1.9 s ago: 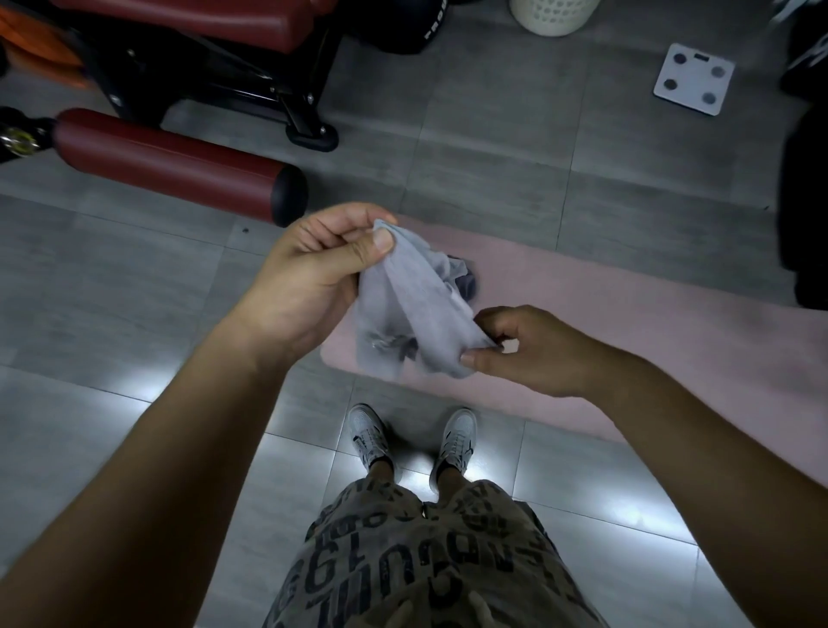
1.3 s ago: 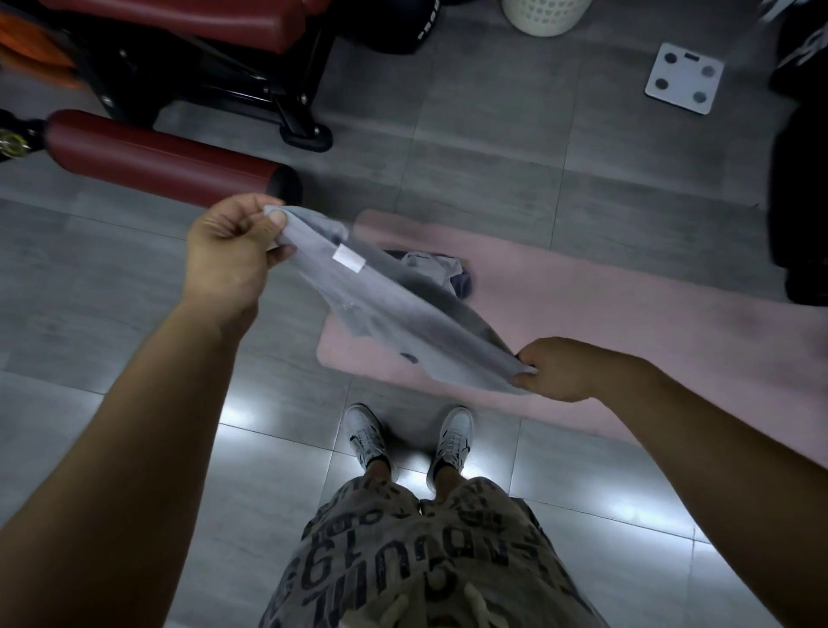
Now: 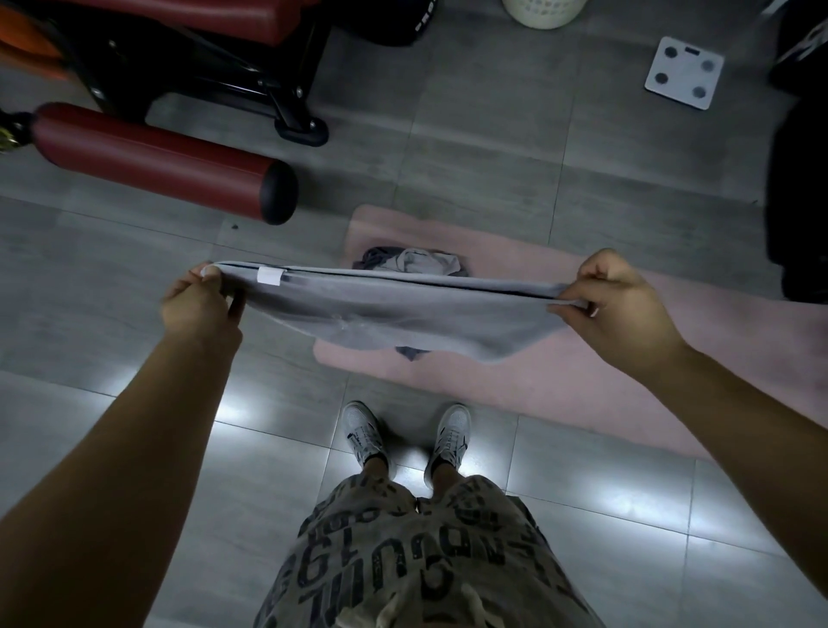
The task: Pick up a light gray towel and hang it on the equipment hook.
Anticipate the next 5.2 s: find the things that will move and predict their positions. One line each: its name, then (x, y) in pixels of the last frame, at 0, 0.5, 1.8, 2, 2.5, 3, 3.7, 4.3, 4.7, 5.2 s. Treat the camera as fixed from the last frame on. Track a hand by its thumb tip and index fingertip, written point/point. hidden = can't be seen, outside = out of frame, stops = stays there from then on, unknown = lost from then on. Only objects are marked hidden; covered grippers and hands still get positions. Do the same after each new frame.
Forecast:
light gray towel: (401, 311) (401, 302) (422, 306) (429, 313) (418, 344) (403, 331) (399, 297) (393, 273) (392, 276) (403, 283)
left hand: (218, 270)/(222, 262) (222, 289)/(223, 285) (267, 283)/(268, 277) (357, 290)/(352, 290) (413, 319)/(413, 307) (407, 322)/(408, 308) (340, 261)/(357, 250) (292, 236)/(303, 225) (288, 241)/(302, 229) (289, 241)/(302, 239)
right hand: (559, 309)/(565, 303) (565, 278)/(564, 274) (588, 260)/(579, 261) (505, 281)/(508, 278) (430, 312)/(424, 303) (442, 335)/(415, 316) (476, 325)/(489, 313) (505, 246)/(501, 243) (502, 258)/(506, 253) (489, 257)/(515, 244)

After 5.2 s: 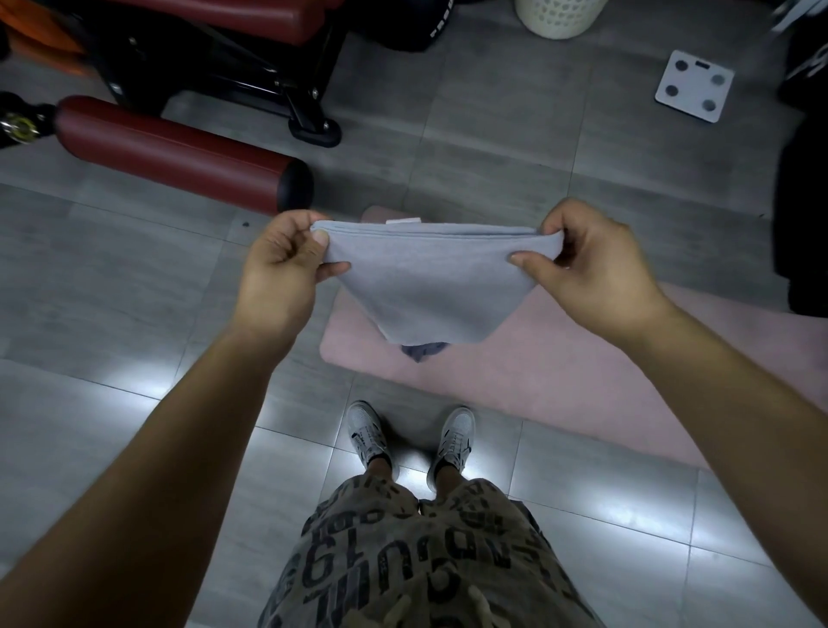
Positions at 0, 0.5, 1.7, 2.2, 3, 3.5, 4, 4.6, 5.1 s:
light gray towel: (430, 278) (459, 305) (442, 339) (459, 302) (454, 299) (498, 316) (712, 301) outside outside
left hand: (318, 234)/(332, 232) (381, 315)/(378, 301) (365, 301)/(409, 287) (354, 239)/(379, 254) (385, 308)/(392, 263) (415, 289)/(419, 271) (667, 310)/(678, 266) outside outside
right hand: (515, 255)/(542, 243) (524, 262)/(523, 270) (535, 283)/(507, 284) (537, 244)/(527, 248) (513, 329)/(508, 289) (570, 303)/(571, 303) (781, 290)/(773, 287) outside outside

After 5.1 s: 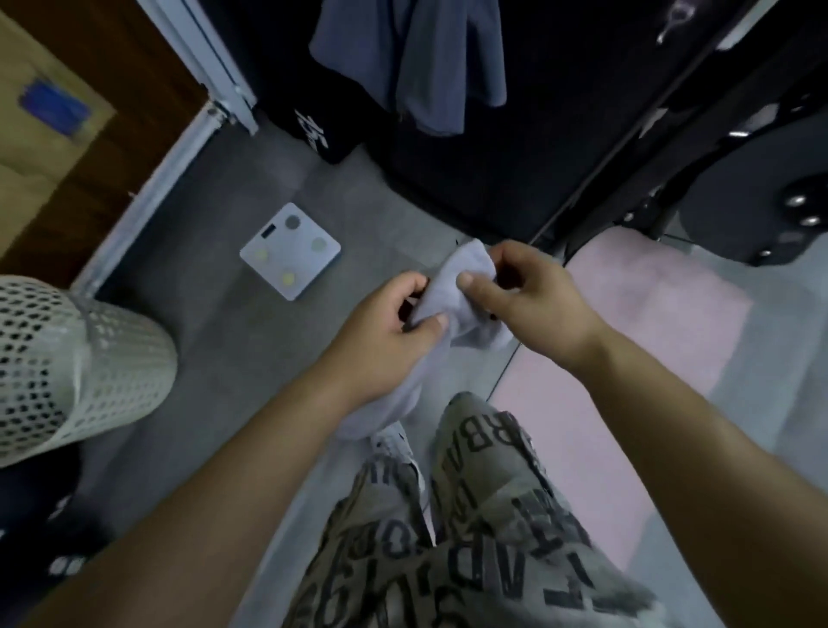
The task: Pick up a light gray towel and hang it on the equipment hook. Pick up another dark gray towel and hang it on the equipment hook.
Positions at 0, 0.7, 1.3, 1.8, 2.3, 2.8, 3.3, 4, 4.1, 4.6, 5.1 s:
light gray towel: (437, 339) (472, 116) (522, 68) (536, 74) (537, 82) (526, 91) (524, 97) (527, 81) (527, 81) hidden hidden
left hand: (444, 315)/(435, 314) (478, 80)/outside outside (515, 3)/outside (528, 33)/(542, 7) (546, 5)/outside (552, 11)/(551, 4) (555, 185)/(567, 176) (554, 229)/(568, 220) (651, 595)/(683, 595) outside
right hand: (462, 276)/(474, 279) (500, 24)/(497, 27) outside outside (576, 16)/(577, 5) (551, 41)/(566, 6) (535, 59)/(563, 14) (526, 273)/(548, 263) (517, 319)/(538, 311) (517, 620)/outside outside

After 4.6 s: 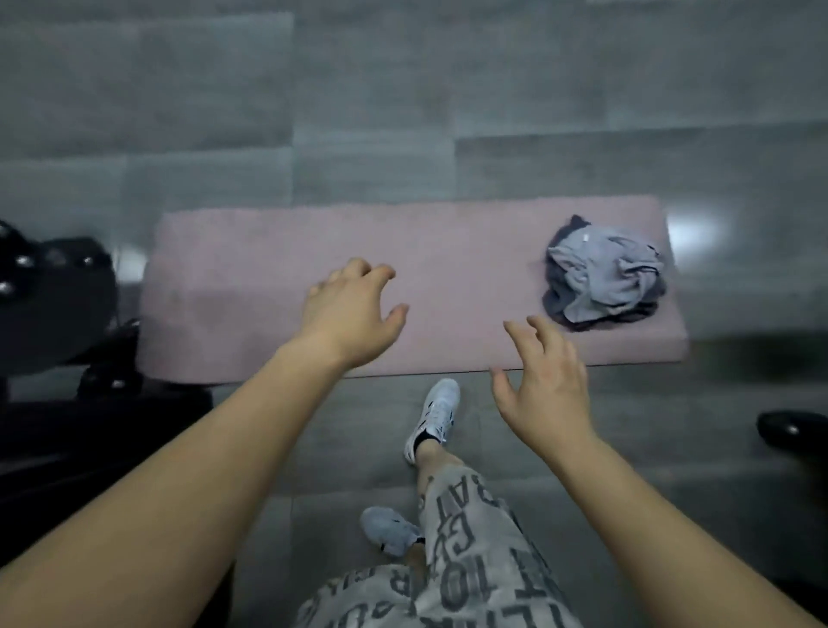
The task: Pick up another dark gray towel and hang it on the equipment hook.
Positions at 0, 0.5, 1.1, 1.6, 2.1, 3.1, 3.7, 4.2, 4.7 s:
light gray towel: (608, 272) (608, 272) (608, 272) (608, 272) (608, 272) (609, 269) (688, 202) outside outside
left hand: (403, 303)/(390, 271) (610, 161)/(598, 138) (678, 3)/outside outside (776, 48)/(783, 70) (652, 256)/(651, 272) (744, 185)/(747, 183) outside outside
right hand: (495, 374)/(510, 331) (626, 257)/(656, 228) (648, 77)/(680, 72) outside/(745, 2) (729, 65)/(743, 93) (642, 254)/(635, 266) (742, 184)/(742, 176) outside outside

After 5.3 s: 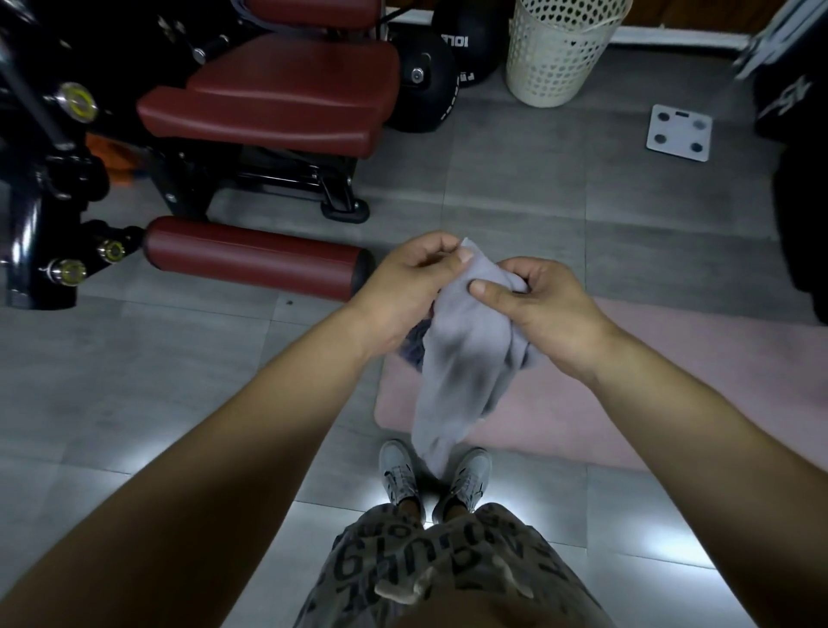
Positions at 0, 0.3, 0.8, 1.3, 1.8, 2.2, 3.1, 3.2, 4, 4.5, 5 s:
light gray towel: (466, 347) (500, 307) (480, 319) (493, 325) (460, 311) (447, 312) (467, 325) (470, 332) (480, 359) (499, 354) (485, 335)
left hand: (468, 254)/(473, 263) (482, 365)/(475, 359) (479, 222)/(489, 243) (515, 332)/(475, 308) (447, 266)/(454, 283) (431, 263)/(433, 279) (415, 234)/(440, 260) (413, 228)/(454, 258) (475, 333)/(477, 295) (513, 321)/(508, 314) (430, 282)/(436, 276)
right hand: (472, 282)/(491, 300) (519, 231)/(514, 249) (488, 267)/(479, 256) (502, 244)/(498, 254) (454, 320)/(479, 282) (488, 293)/(498, 319) (494, 296)/(495, 315) (506, 273)/(521, 306) (496, 333)/(517, 319) (511, 321)/(516, 309) (530, 319)/(546, 348)

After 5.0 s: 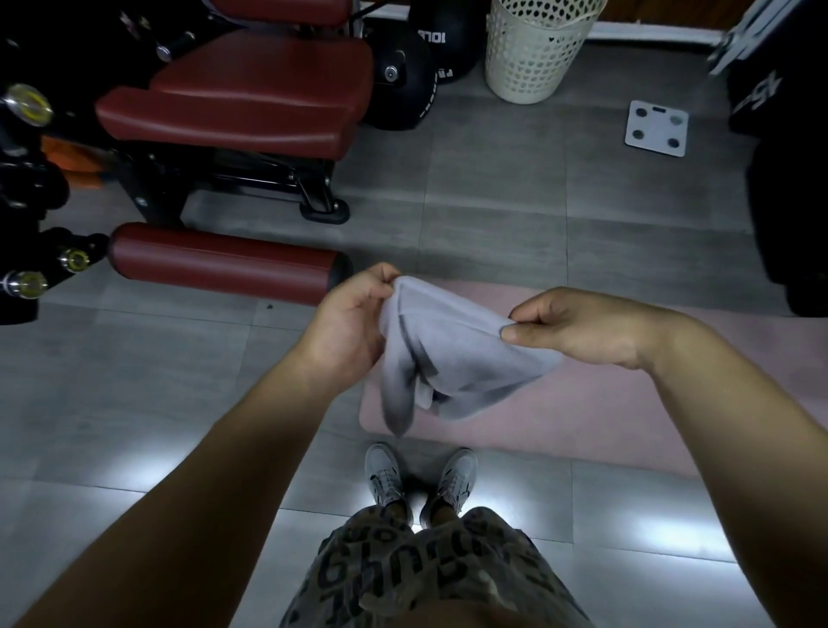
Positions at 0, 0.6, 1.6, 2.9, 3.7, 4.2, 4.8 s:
light gray towel: (450, 350) (463, 350) (455, 339) (428, 312) (468, 374) (444, 331) (469, 377)
left hand: (392, 296)/(399, 290) (450, 267)/(475, 309) (468, 280)/(468, 296) (329, 213)/(339, 216) (476, 308)/(477, 321) (383, 281)/(387, 286) (504, 316)/(496, 335)
right hand: (497, 332)/(512, 362) (481, 323)/(481, 308) (472, 314)/(477, 309) (492, 329)/(527, 354) (497, 346)/(535, 353) (506, 320)/(505, 328) (484, 349)/(496, 331)

